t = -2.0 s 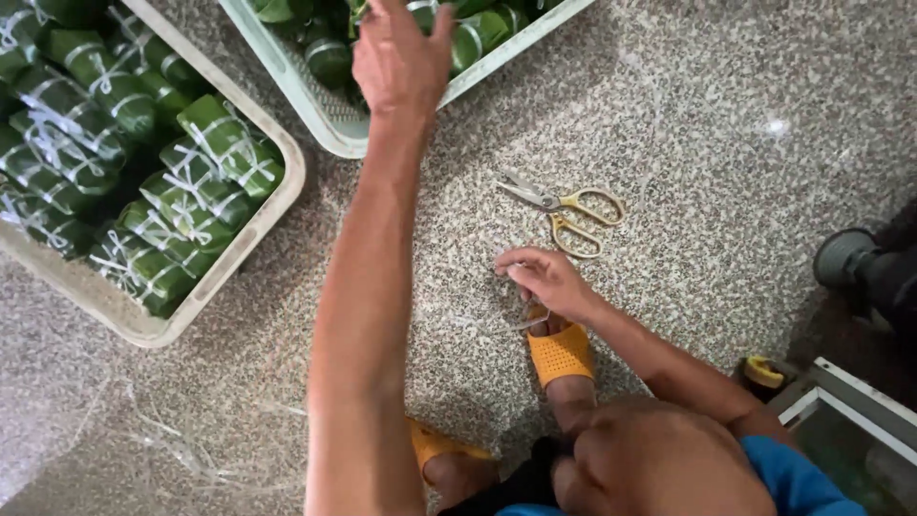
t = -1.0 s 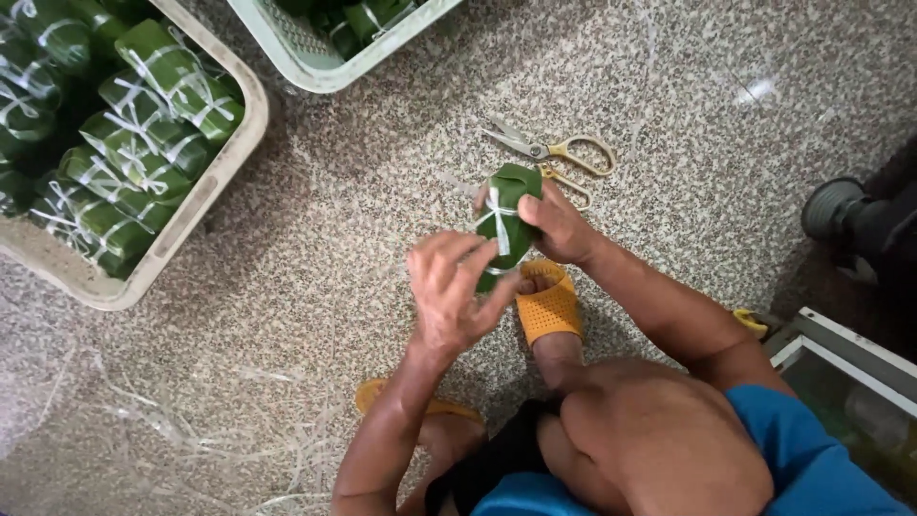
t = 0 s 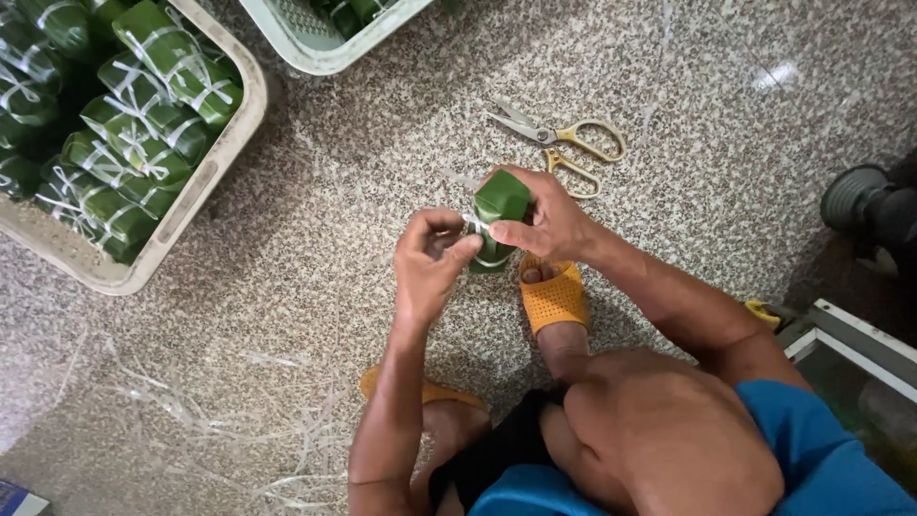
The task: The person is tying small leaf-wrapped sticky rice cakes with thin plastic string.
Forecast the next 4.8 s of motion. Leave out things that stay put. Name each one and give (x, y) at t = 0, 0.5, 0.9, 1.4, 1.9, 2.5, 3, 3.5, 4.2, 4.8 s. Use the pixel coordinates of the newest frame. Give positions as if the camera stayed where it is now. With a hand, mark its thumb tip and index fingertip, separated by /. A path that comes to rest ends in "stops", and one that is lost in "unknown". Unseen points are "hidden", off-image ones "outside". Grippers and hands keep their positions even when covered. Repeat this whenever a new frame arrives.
leaf-wrapped rice cake: (497, 219) (444, 218) (476, 227) (489, 228) (489, 231) (431, 200) (474, 253) (442, 198) (460, 191) (452, 180)
thin white plastic string: (480, 183) (498, 222) (512, 251) (469, 229) (454, 228) (476, 220) (489, 253) (458, 214) (463, 210) (456, 206)
left hand: (478, 239)/(459, 218) (412, 215)/(464, 210) (456, 244)/(462, 220) (481, 253)/(464, 217) (487, 254)/(461, 205) (430, 226)/(404, 198) (487, 262)/(471, 234) (434, 216)/(415, 197) (426, 148)/(433, 152) (410, 161)/(414, 161)
right hand: (495, 228)/(480, 198) (485, 243)/(481, 234) (497, 195)/(486, 162) (484, 221)/(477, 215) (487, 222)/(479, 221) (505, 236)/(498, 239) (472, 228)/(482, 228) (468, 218)/(462, 222) (465, 208)/(471, 191) (457, 198)/(482, 201)

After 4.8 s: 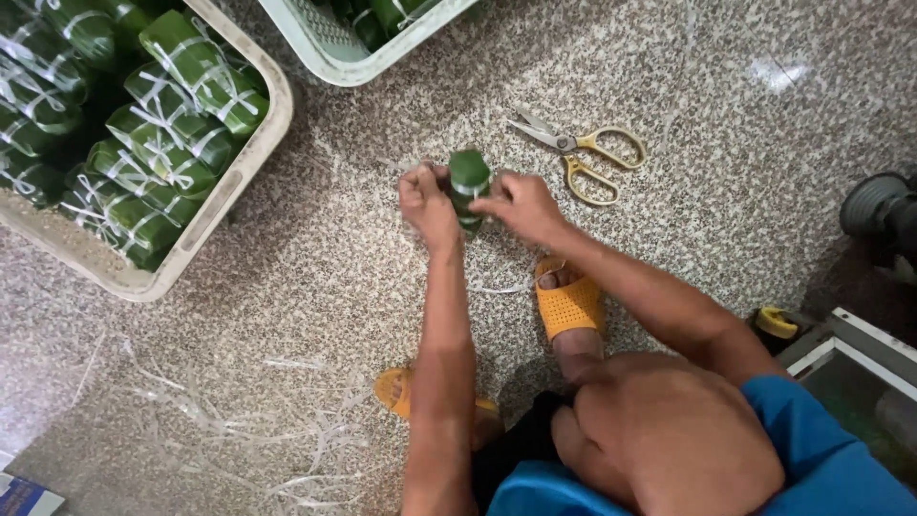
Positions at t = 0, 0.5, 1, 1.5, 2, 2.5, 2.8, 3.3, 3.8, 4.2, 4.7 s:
thin white plastic string: (470, 215) (483, 191) (488, 211) (485, 193) (506, 199) (482, 204) (484, 189) (509, 195) (506, 205) (485, 211) (479, 200)
left hand: (425, 169)/(429, 169) (468, 186)/(469, 178) (473, 195)/(478, 189) (480, 197)/(467, 192) (476, 192)/(476, 202) (462, 186)/(463, 184) (467, 192)/(468, 193) (483, 193)/(480, 191) (483, 199)/(485, 199) (480, 199)/(484, 200) (472, 190)/(460, 177)
right hand: (472, 207)/(496, 210) (498, 193)/(505, 208) (479, 177)/(478, 152) (495, 195)/(501, 211) (486, 187)/(474, 184) (506, 185)/(510, 188) (503, 186)/(511, 188) (499, 203)/(515, 213) (544, 197)/(550, 205) (485, 197)/(482, 192) (479, 191)/(476, 189)

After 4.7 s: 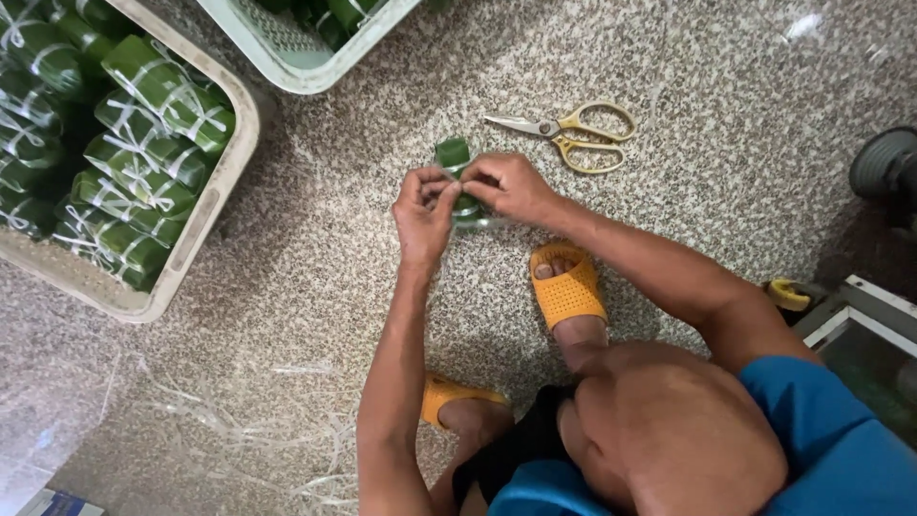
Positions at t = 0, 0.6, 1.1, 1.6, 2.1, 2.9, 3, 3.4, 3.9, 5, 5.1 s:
leaf-wrapped rice cake: (460, 182) (460, 182) (460, 182) (460, 182) (460, 182) (460, 182) (460, 182) (460, 182) (410, 191) hidden hidden
yellow-handled scissors: (565, 133) (565, 133) (565, 133) (565, 133) (565, 135) (475, 198) (469, 185) (551, 102) stops
thin white plastic string: (466, 193) (468, 202) (479, 224) (474, 190) (455, 247) (460, 268) (498, 283) (477, 232) (526, 132) (468, 141) (468, 143)
left hand: (457, 185)/(443, 172) (454, 193)/(456, 191) (457, 197)/(455, 194) (444, 202)/(444, 206) (441, 220)/(442, 216) (479, 236)/(477, 233) (516, 254)/(515, 248) (481, 206)/(478, 198) (433, 205)/(384, 177) outside outside
right hand: (465, 184)/(462, 182) (470, 191)/(474, 195) (464, 194)/(460, 195) (483, 180)/(488, 177) (572, 154)/(595, 124) (489, 226)/(496, 177) (485, 213)/(496, 177) (511, 191)/(515, 158) (533, 142)/(517, 162) (479, 157)/(476, 157) (479, 159)/(478, 157)

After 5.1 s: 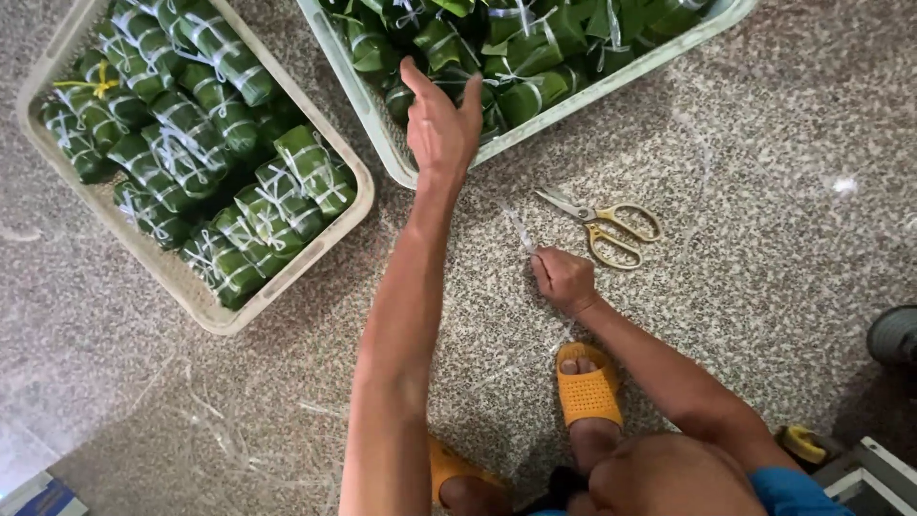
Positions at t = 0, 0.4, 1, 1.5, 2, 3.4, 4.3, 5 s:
leaf-wrapped rice cake: (453, 57) (450, 59) (462, 96) (489, 100) (548, 306) (561, 320) (559, 344) (555, 335)
thin white plastic string: (526, 244) (528, 245) (527, 246) (529, 244) (558, 253) (549, 263) (545, 273) (552, 268)
left hand: (474, 80)/(408, 62) (487, 75)/(400, 59) (441, 116)/(420, 84) (491, 132)/(445, 79) (555, 334)/(515, 296) (543, 377)/(550, 372) (542, 342)/(537, 330) (533, 331)/(533, 320)
right hand: (533, 259)/(531, 256) (533, 260)/(531, 255) (534, 259)/(531, 257) (537, 260)/(532, 253) (546, 313)/(526, 267) (556, 297)/(539, 293) (562, 310)/(529, 305) (553, 308)/(531, 285)

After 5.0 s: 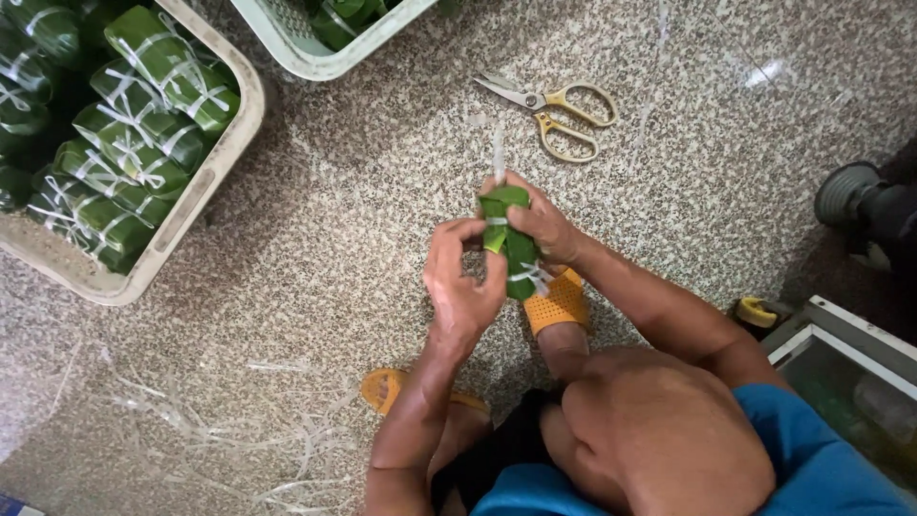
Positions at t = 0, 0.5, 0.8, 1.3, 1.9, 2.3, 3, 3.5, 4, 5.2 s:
leaf-wrapped rice cake: (510, 241) (512, 233) (511, 225) (502, 217) (508, 214) (505, 217) (495, 240) (473, 225) (471, 228) (441, 220)
thin white plastic string: (499, 165) (504, 158) (528, 141) (515, 141) (518, 143) (517, 144) (499, 161) (509, 202) (506, 173) (479, 234)
left hand: (486, 241)/(484, 227) (484, 261)/(502, 255) (497, 257)/(492, 224) (435, 227)/(472, 213) (482, 239)/(478, 233) (485, 248)/(483, 234) (488, 256)/(488, 237) (471, 235)/(455, 219) (475, 240)/(460, 222) (446, 242)/(420, 212)
right hand: (505, 211)/(478, 189) (508, 198)/(482, 186) (506, 220)/(490, 181) (511, 193)/(497, 179) (499, 222)/(500, 185) (499, 212)/(498, 187) (493, 233)/(483, 204) (474, 261)/(489, 197) (507, 198)/(488, 198) (503, 250)/(499, 257)

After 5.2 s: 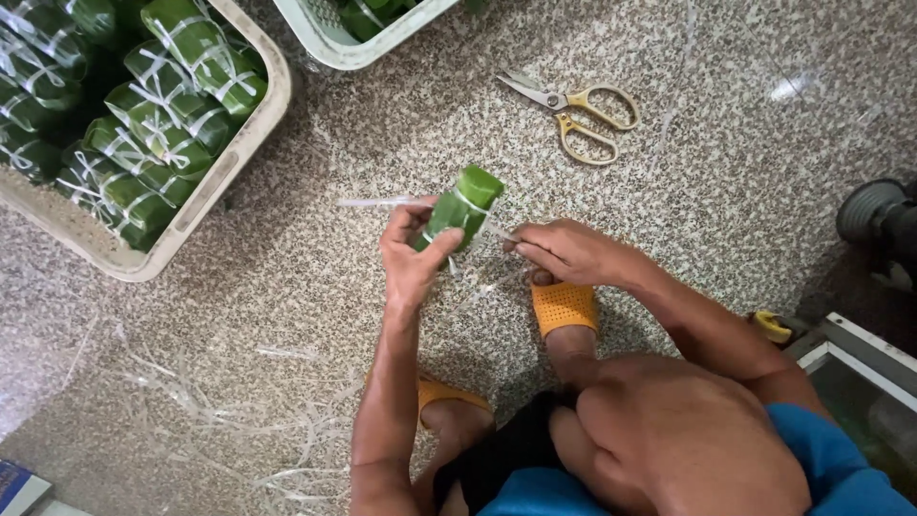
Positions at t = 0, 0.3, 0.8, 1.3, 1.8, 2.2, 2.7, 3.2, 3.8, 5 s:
leaf-wrapped rice cake: (457, 214) (450, 209) (502, 269) (496, 210) (510, 197) (520, 198) (498, 197) (493, 197) (464, 195) (480, 175)
thin white plastic string: (494, 229) (496, 253) (489, 260) (487, 222) (520, 243) (529, 246) (469, 226) (463, 199) (458, 209) (495, 201)
left hand: (461, 235)/(437, 205) (455, 228)/(429, 205) (506, 301)/(489, 252) (504, 234)/(479, 207) outside/(288, 484) (441, 257)/(418, 221) (430, 175)/(441, 169) (455, 181)/(461, 181) (434, 153)/(436, 168) (476, 178)/(472, 172)
right hand: (517, 247)/(512, 254) (525, 282)/(515, 276) (487, 231)/(488, 228) (493, 221)/(483, 209) (509, 213)/(504, 207) (518, 211)/(515, 195) (494, 224)/(498, 197) (482, 222)/(488, 194) (467, 219)/(482, 196) (507, 209)/(517, 224)

